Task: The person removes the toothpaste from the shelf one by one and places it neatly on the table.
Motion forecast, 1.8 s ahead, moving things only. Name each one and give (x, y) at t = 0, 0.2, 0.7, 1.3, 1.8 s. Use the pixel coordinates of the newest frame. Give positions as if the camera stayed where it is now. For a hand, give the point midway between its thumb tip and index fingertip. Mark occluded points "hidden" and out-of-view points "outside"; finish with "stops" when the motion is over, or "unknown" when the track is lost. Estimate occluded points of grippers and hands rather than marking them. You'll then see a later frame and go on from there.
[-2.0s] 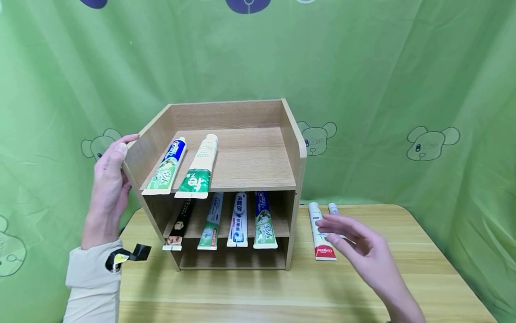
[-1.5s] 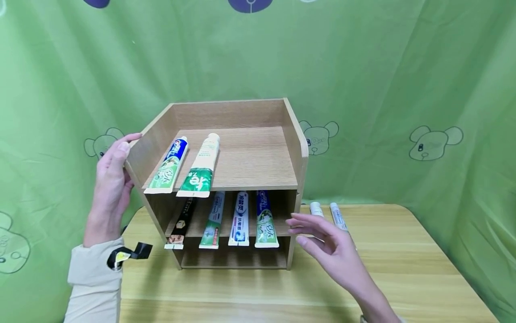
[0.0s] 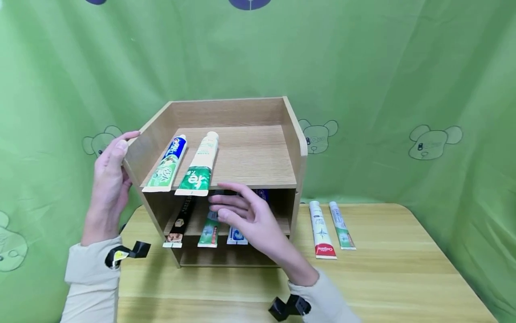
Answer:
right hand: (232, 197) (223, 192) (209, 181) (207, 182) (210, 190)

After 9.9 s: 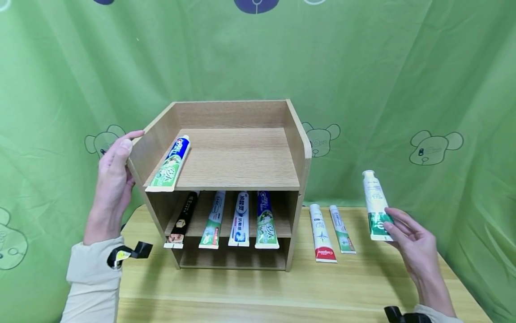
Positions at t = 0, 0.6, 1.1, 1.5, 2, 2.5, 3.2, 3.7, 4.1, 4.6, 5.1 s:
white and green toothpaste tube: (376, 205) (371, 215) (368, 220) (367, 225) (365, 230) (365, 232) stops
right hand: (396, 216) (393, 223) (389, 227) (386, 231) (383, 235) (382, 236) (384, 241) (382, 241) (380, 240) (382, 240) (386, 232)

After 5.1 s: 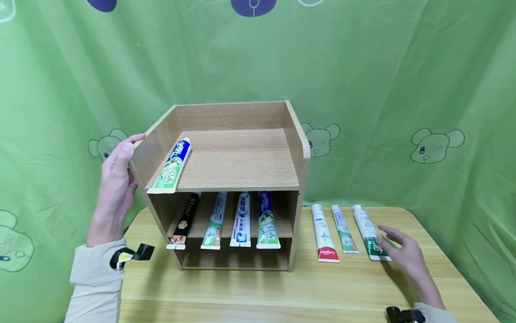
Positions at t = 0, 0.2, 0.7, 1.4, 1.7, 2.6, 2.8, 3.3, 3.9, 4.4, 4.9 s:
right hand: (388, 231) (390, 225) (386, 218) (375, 218) (366, 222) (333, 233) (324, 230) (283, 227) (243, 218) (216, 205) (197, 194)

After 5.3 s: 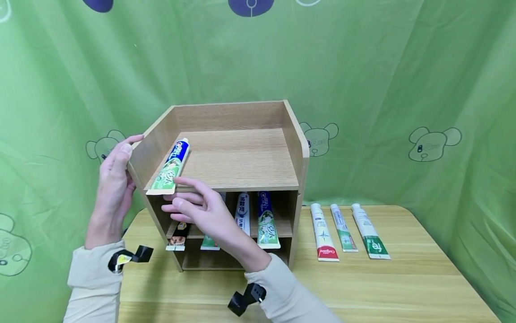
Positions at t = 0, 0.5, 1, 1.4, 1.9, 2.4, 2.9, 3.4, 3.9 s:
blue and green Crest toothpaste tube: (173, 166) (172, 167) (173, 167) (171, 170) (171, 170) (166, 175) (169, 185) (173, 191) (177, 198)
right hand: (187, 188) (181, 183) (182, 183) (183, 189) (184, 194) (185, 203) (183, 207) (187, 211) (194, 220)

